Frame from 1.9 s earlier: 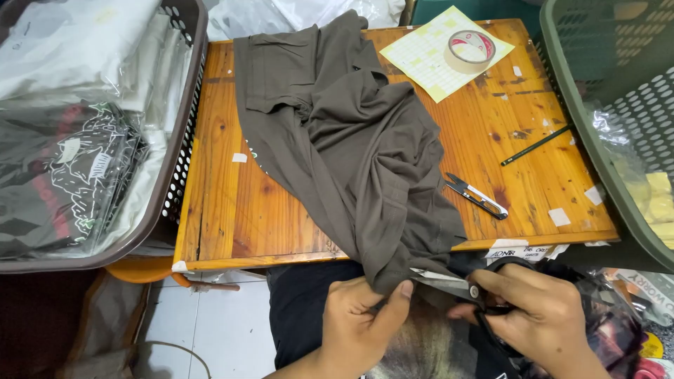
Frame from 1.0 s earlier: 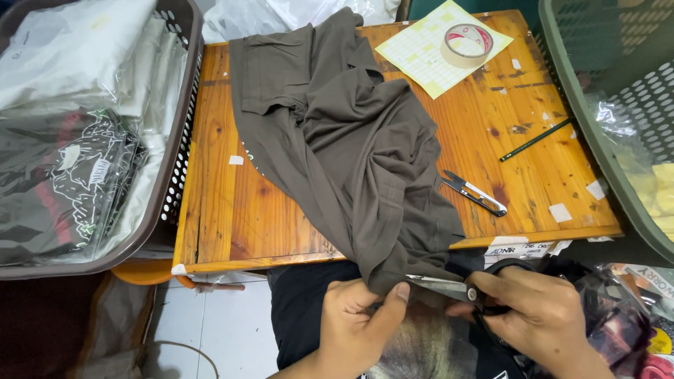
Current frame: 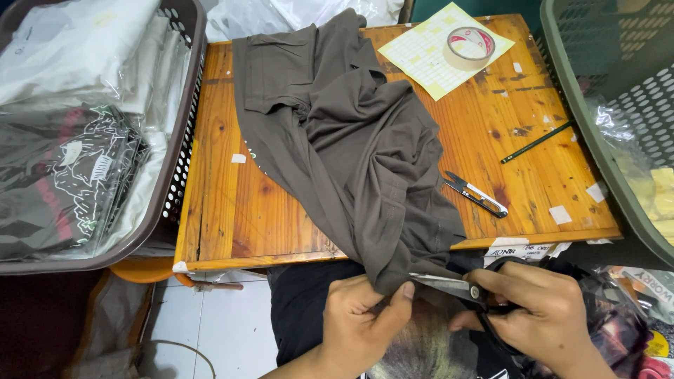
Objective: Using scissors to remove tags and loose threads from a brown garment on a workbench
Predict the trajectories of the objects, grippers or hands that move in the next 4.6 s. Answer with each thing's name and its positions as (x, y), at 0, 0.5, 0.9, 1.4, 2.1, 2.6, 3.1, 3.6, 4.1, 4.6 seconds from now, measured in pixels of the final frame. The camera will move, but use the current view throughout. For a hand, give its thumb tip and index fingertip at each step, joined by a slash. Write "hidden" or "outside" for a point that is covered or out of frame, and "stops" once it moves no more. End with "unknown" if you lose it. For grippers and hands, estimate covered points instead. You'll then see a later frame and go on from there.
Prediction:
black-handled scissors: (475, 292) (473, 293) (475, 293) (487, 275) (472, 272) (497, 253) (498, 245) (485, 247) (601, 270) (491, 262)
brown T-shirt: (348, 153) (348, 152) (348, 152) (353, 149) (358, 146) stops
left hand: (408, 286)/(379, 319) (408, 286)/(381, 318) (406, 284)/(385, 315) (404, 274)/(420, 289) (420, 279)/(414, 304) (426, 278)/(379, 300) (424, 272)/(436, 289) (423, 276)/(433, 294) (403, 261)/(432, 263) (410, 269)/(431, 273)
right hand: (448, 322)/(470, 282) (451, 318)/(473, 283) (453, 341)/(469, 291) (442, 287)/(460, 258) (426, 271)/(436, 252) (454, 255)/(472, 249) (452, 248)/(471, 239) (447, 252)/(462, 238) (539, 254)/(572, 251) (453, 268)/(468, 253)

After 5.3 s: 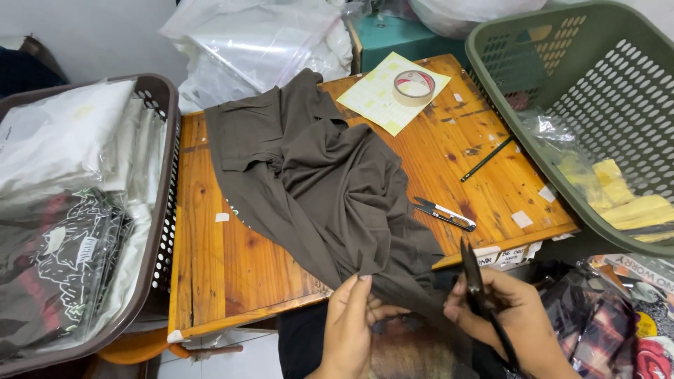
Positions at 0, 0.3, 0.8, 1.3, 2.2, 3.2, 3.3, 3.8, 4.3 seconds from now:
black-handled scissors: (480, 298) (477, 279) (471, 283) (475, 300) (477, 297) (495, 314) (487, 312) stops
left hand: (365, 276)/(390, 281) (346, 273)/(382, 267) (357, 284)/(386, 293) (399, 308)/(401, 291) (394, 296)/(411, 280) (426, 321)/(421, 327) (424, 319)/(423, 322) (424, 321)/(426, 323) (423, 321)/(424, 305)
right hand: (447, 309)/(458, 296) (448, 297)/(456, 282) (445, 300)/(450, 285) (447, 311)/(452, 297) (448, 305)/(453, 291) (483, 318)/(488, 300) (480, 315)/(483, 298) (480, 319)/(479, 298) (488, 325)/(482, 298)

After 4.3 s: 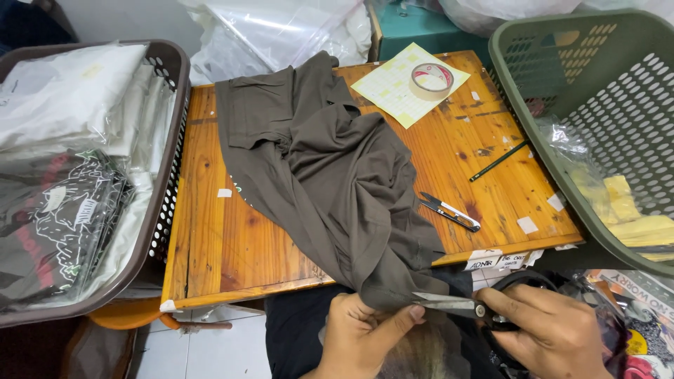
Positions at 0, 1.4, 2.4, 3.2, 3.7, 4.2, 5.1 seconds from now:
black-handled scissors: (481, 311) (480, 310) (476, 309) (472, 308) (471, 310) (473, 309) (467, 310)
left hand: (421, 311)/(424, 296) (418, 305)/(419, 310) (417, 301)/(380, 332) (413, 299)/(398, 326) (414, 302)/(406, 319) stops
right hand: (486, 323)/(482, 296) (470, 318)/(478, 299) (483, 318)/(475, 299) (456, 321)/(466, 295) (467, 320)/(471, 301) (455, 326)/(465, 295) (466, 318)/(467, 300)

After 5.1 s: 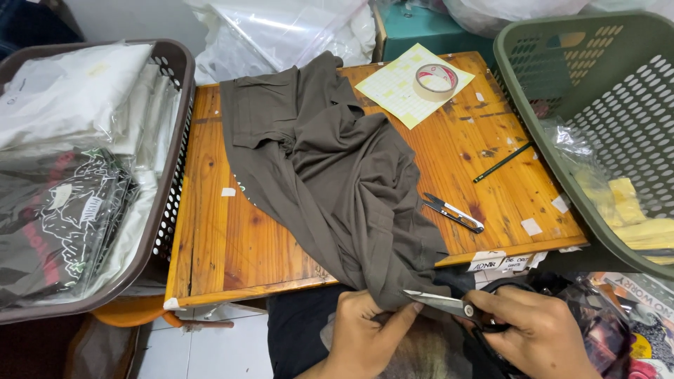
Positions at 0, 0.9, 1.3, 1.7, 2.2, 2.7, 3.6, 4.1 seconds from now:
black-handled scissors: (470, 311) (491, 303) (485, 314) (488, 307) (484, 307) (481, 306) stops
left hand: (417, 301)/(405, 321) (402, 290)/(383, 319) (408, 293)/(418, 293) (416, 300)/(422, 292) (417, 301)/(392, 328) (416, 301)/(392, 329) (414, 300)/(390, 329) (411, 297)/(379, 327)
right hand: (468, 319)/(469, 301) (472, 309)/(486, 298) (454, 334)/(475, 304) (460, 325)/(480, 298) (464, 316)/(482, 295) (474, 311)/(486, 293) (487, 326)/(483, 295) (457, 318)/(476, 296)

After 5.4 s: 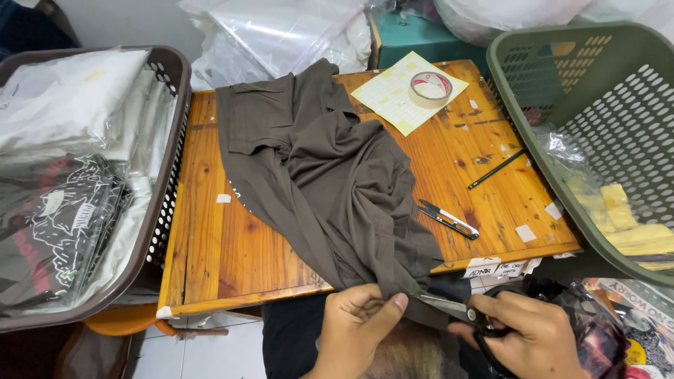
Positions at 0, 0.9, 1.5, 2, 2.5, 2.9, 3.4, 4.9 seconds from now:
black-handled scissors: (472, 315) (473, 293) (440, 304) (441, 309) (472, 332) (476, 335) (470, 331) (467, 331)
left hand: (404, 299)/(396, 320) (385, 294)/(383, 316) (380, 299)/(387, 298) (381, 305)/(386, 292) (392, 298)/(401, 310) (404, 302)/(411, 308) (403, 302)/(411, 310) (400, 299)/(401, 314)
right hand: (452, 327)/(469, 307) (450, 323)/(450, 289) (438, 320)/(432, 286) (444, 316)/(434, 289) (466, 363)/(470, 305) (465, 362)/(474, 313) (463, 348)/(471, 315) (461, 349)/(468, 316)

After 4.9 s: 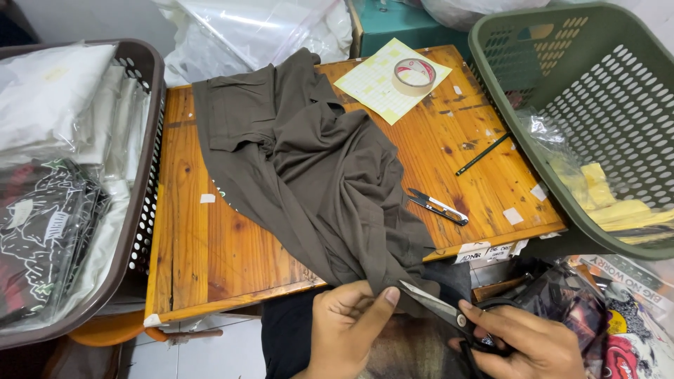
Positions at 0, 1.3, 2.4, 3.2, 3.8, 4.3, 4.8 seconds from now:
left hand: (395, 293)/(397, 309) (394, 290)/(380, 319) (398, 293)/(389, 318) (399, 294)/(398, 308) (402, 292)/(404, 301) (402, 294)/(402, 305) (402, 288)/(399, 307)

